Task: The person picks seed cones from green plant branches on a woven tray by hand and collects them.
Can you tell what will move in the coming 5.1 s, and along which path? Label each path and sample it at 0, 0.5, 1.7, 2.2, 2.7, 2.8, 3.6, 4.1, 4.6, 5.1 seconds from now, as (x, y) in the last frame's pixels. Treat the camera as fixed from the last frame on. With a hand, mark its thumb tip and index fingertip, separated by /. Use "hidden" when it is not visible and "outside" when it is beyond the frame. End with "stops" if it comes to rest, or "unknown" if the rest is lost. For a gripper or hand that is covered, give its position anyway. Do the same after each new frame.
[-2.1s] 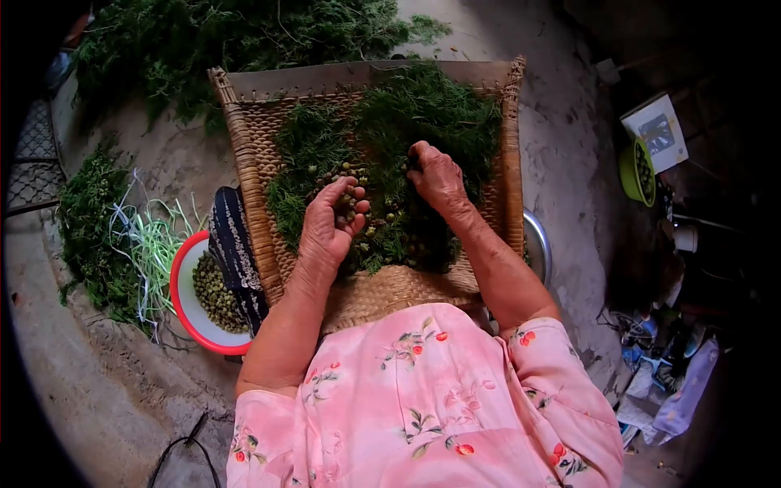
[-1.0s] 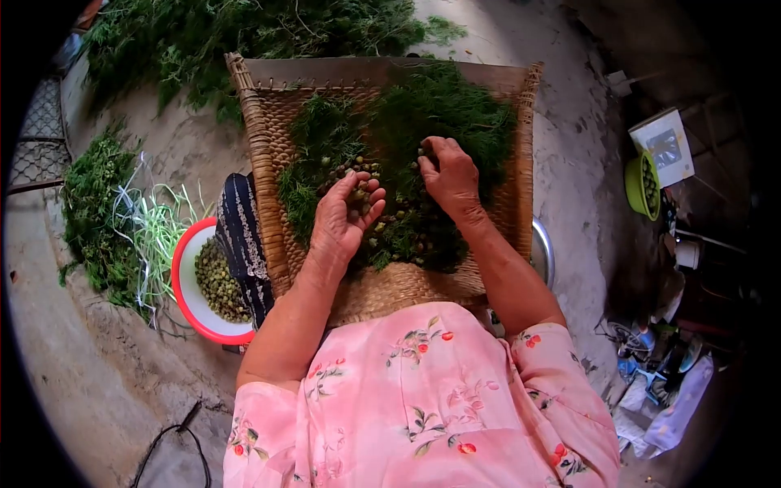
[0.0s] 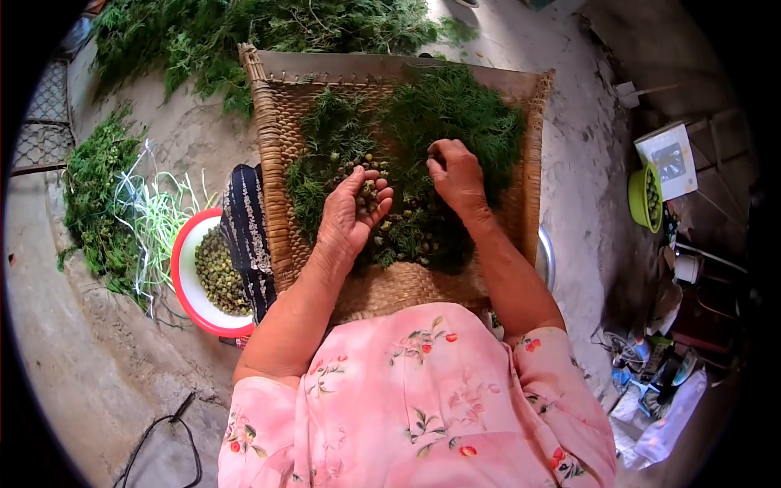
right hand: (431, 162)/(433, 151) (417, 176)/(421, 167) (447, 150)/(452, 138) (406, 174)/(396, 163) (452, 121)/(447, 113) (470, 125)/(466, 118) (466, 155)/(465, 148) (414, 160)/(412, 153) (404, 164)/(397, 157) (424, 145)/(414, 137)

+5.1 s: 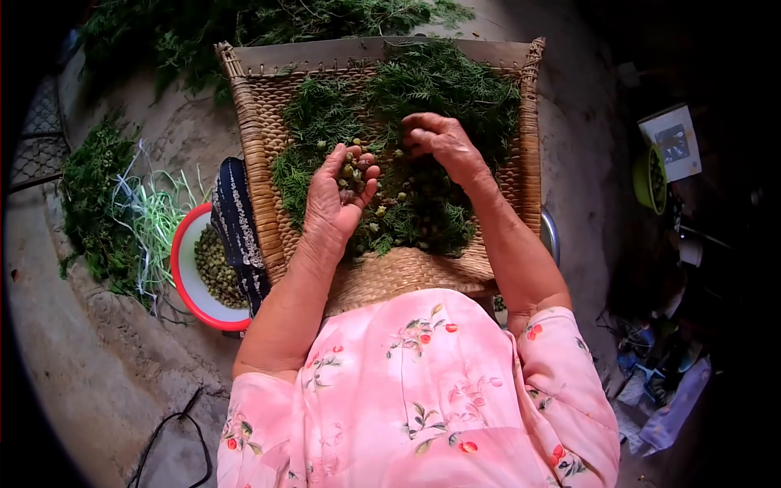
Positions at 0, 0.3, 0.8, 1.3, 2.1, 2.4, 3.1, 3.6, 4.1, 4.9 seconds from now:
handful of green seed cones: (351, 176) (351, 178) (353, 178) (355, 178) (400, 191) (426, 199) (472, 214) hidden hidden hidden
left hand: (338, 145)/(354, 150) (338, 147)/(355, 151) (336, 151)/(354, 154) (332, 148)/(357, 152) (393, 153)/(395, 145) (472, 204)/(454, 166) (383, 172)/(361, 124) (291, 142)/(296, 128) (254, 149)/(263, 137) (280, 138)/(296, 136)
right hand: (416, 127)/(406, 119) (441, 123)/(435, 113) (412, 152)/(411, 147) (370, 170)/(369, 152) (419, 130)/(383, 149) (417, 159)/(392, 169) (492, 162)/(463, 184) (570, 242)/(567, 239) (378, 154)/(370, 134) (402, 115)/(397, 110)

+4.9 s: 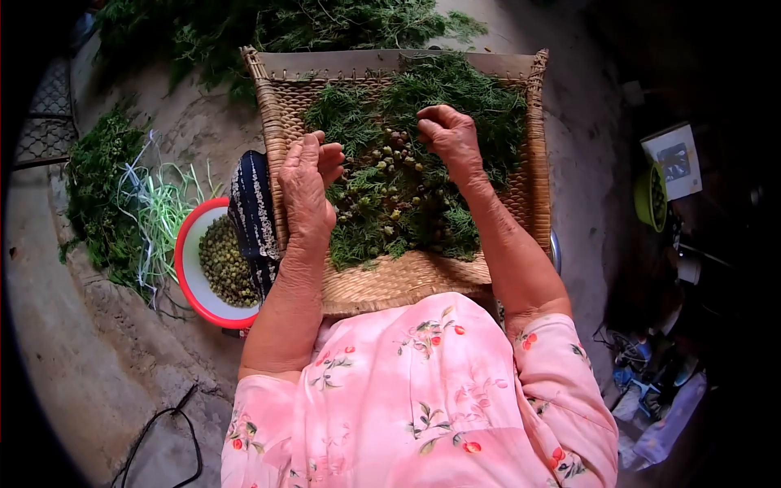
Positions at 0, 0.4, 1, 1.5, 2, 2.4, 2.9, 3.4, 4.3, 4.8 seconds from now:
left hand: (306, 135)/(320, 135) (318, 143)/(334, 143) (328, 147)/(342, 149) (328, 147)/(346, 151) (316, 148)/(339, 153) (317, 149)/(339, 154) (323, 151)/(345, 155) (321, 152)/(343, 157) (319, 164)/(338, 167) (311, 163)/(332, 165)
right hand: (422, 123)/(418, 117) (432, 129)/(430, 120) (398, 141)/(389, 125) (369, 152)/(366, 136) (389, 151)/(381, 141) (395, 151)/(391, 147) (365, 164)/(360, 152) (382, 137)/(383, 129) (345, 150)/(340, 140) (356, 159)/(350, 154)

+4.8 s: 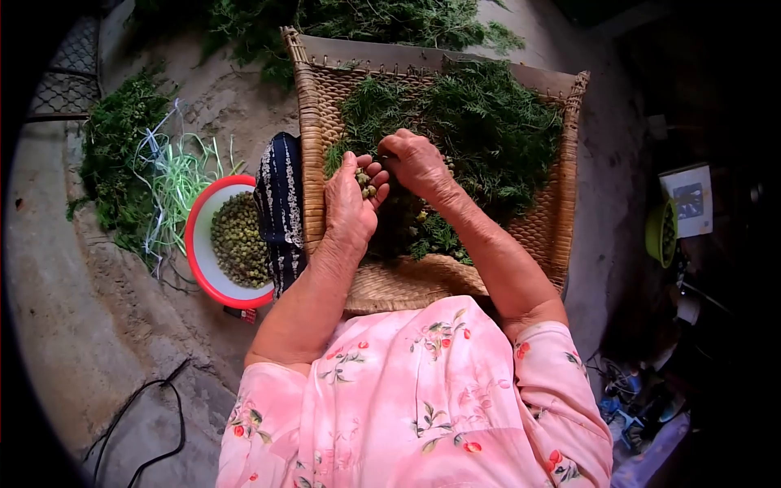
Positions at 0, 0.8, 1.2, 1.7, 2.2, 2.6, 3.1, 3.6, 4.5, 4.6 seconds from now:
handful of green seed cones: (365, 183) (377, 181) (379, 180) (388, 176) (386, 178) (389, 180) (393, 182) (387, 177) (372, 167) (373, 167)
left hand: (346, 154)/(366, 159) (362, 147)/(382, 156) (366, 146)/(385, 156) (373, 141)/(395, 154) (376, 144)/(393, 155) (380, 146)/(396, 158) (379, 141)/(402, 155) (372, 139)/(393, 151) (352, 132)/(376, 139) (352, 133)/(376, 141)
right hand: (390, 156)/(386, 151) (428, 173)/(416, 162) (431, 168)/(425, 155) (419, 157)/(415, 140) (443, 174)/(445, 153) (438, 168)/(439, 154) (427, 148)/(425, 137) (447, 182)/(451, 171) (412, 175)/(416, 164) (421, 162)/(428, 154)

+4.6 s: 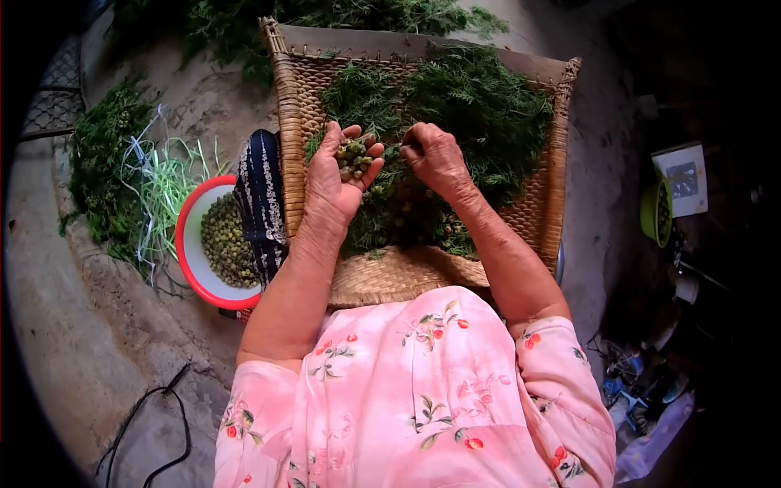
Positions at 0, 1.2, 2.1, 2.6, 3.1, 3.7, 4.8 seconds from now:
left hand: (330, 125)/(356, 131) (321, 117)/(343, 121) unknown
right hand: (404, 149)/(411, 141) (373, 160)/(363, 165) (443, 132)/(437, 118) (443, 147)/(439, 132) (408, 199)/(400, 182) (407, 189)/(400, 175) (413, 120)/(410, 121)

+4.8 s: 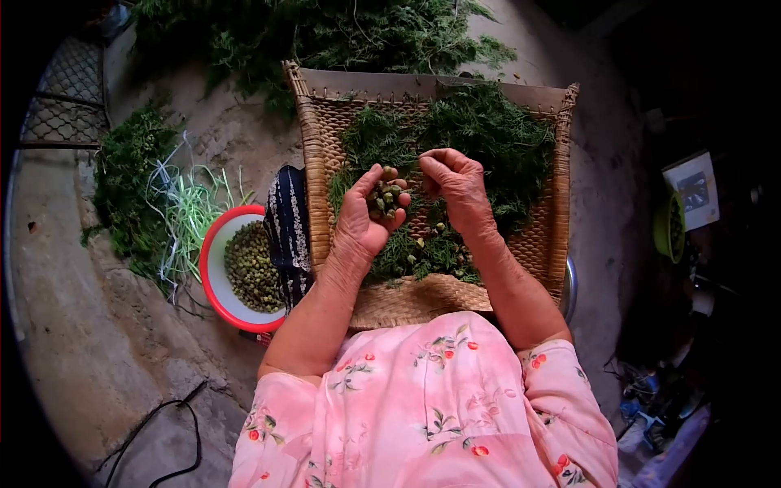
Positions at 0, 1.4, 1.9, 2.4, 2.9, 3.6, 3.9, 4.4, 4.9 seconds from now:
handful of green seed cones: (386, 199) (474, 217) (581, 292) hidden hidden hidden hidden hidden hidden
left hand: (376, 166)/(390, 173) (407, 183)/(401, 167) (353, 159)/(349, 146) (309, 153)/(312, 143) (309, 153)/(317, 144) (313, 153)/(319, 145) stops
right hand: (425, 160)/(422, 161) (491, 176)/(470, 190) (601, 278)/(593, 273) (478, 170)/(469, 157) (389, 173)/(386, 162) (356, 178)/(356, 166) (389, 147)/(383, 142) (373, 192)/(371, 182) (376, 196)/(379, 190)

